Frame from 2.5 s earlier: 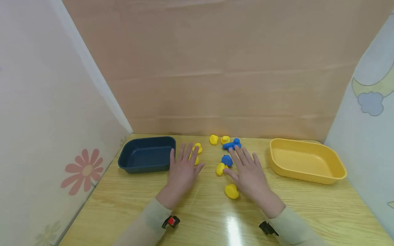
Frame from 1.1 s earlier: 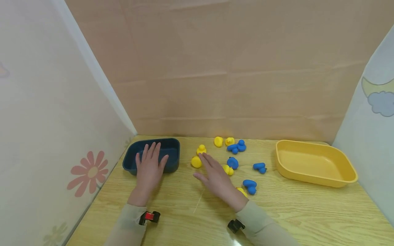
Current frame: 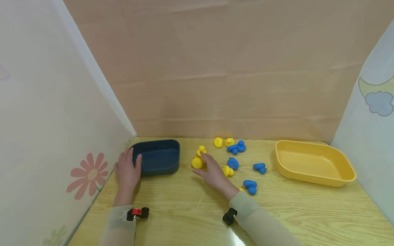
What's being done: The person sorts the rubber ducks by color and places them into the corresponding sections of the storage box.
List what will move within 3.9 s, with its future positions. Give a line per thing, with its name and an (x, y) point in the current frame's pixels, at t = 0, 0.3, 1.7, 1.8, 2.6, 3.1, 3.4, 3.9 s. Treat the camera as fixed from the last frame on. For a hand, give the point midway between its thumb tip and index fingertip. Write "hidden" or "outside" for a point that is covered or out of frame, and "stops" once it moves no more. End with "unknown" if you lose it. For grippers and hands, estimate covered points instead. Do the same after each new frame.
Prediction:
dark blue plastic tray: (154, 157) (153, 158) (161, 157) (161, 157) (162, 157) stops
yellow rubber duck: (197, 163) (197, 163) (196, 164) (196, 164) (199, 162) (200, 155) (197, 155) (188, 155)
right hand: (200, 162) (199, 162) (200, 163) (200, 164) (205, 162) (206, 154) (202, 152) (194, 153)

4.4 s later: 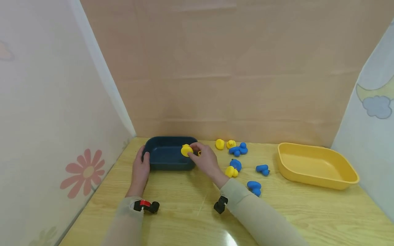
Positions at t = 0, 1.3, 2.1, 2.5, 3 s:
yellow rubber duck: (187, 150) (172, 157) stops
right hand: (190, 152) (205, 146) (208, 145) (206, 147) (206, 149)

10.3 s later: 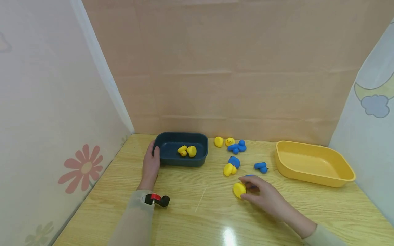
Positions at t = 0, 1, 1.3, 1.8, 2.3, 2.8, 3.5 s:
yellow rubber duck: (239, 190) (240, 187) (236, 177) (218, 158) (208, 150) (202, 148) (201, 149)
right hand: (244, 189) (243, 188) (238, 177) (221, 160) (212, 150) (204, 148) (202, 149)

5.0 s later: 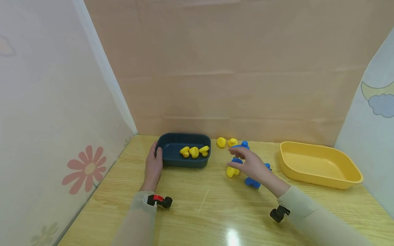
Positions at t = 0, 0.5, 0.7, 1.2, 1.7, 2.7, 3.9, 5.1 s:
yellow rubber duck: (232, 172) (232, 172) (232, 172) (232, 171) (232, 171) (232, 171) (216, 156) (192, 152)
right hand: (232, 158) (236, 166) (236, 168) (235, 170) (234, 171) (234, 172) (218, 155) (195, 152)

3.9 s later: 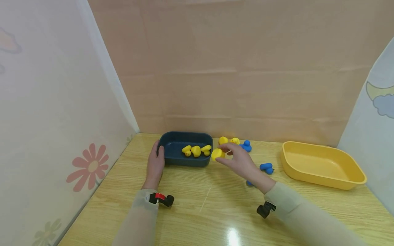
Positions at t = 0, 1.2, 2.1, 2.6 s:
yellow rubber duck: (218, 155) (195, 151) (190, 157) (190, 157)
right hand: (220, 154) (197, 151) (193, 152) (203, 145)

